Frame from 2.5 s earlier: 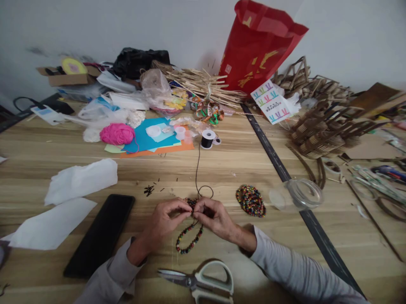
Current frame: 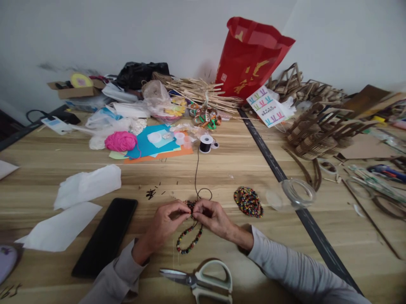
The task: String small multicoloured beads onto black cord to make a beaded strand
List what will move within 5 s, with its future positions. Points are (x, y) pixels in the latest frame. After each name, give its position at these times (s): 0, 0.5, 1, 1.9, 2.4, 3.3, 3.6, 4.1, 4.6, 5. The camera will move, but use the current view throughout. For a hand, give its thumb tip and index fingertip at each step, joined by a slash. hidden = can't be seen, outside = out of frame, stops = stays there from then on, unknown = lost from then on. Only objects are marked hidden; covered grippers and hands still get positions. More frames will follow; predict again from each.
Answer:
left hand: (190, 214)/(191, 215) (191, 214)/(193, 216) (191, 216)/(191, 219) (191, 215)/(189, 219) (191, 213)/(189, 217) (182, 214)/(184, 219) (184, 215)/(185, 220) (185, 214)/(186, 220) (188, 213)/(188, 213) (188, 213)/(189, 212)

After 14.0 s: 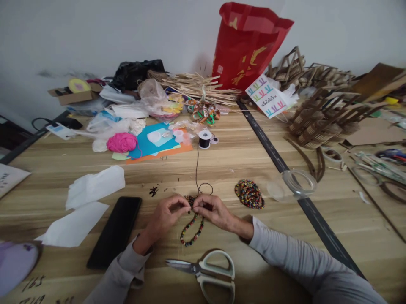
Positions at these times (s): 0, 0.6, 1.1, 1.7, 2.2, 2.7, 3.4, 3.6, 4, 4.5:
left hand: (188, 207)/(188, 210) (178, 210)/(181, 215) (184, 208)/(187, 211) (186, 207)/(188, 206) (188, 209)/(189, 209) stops

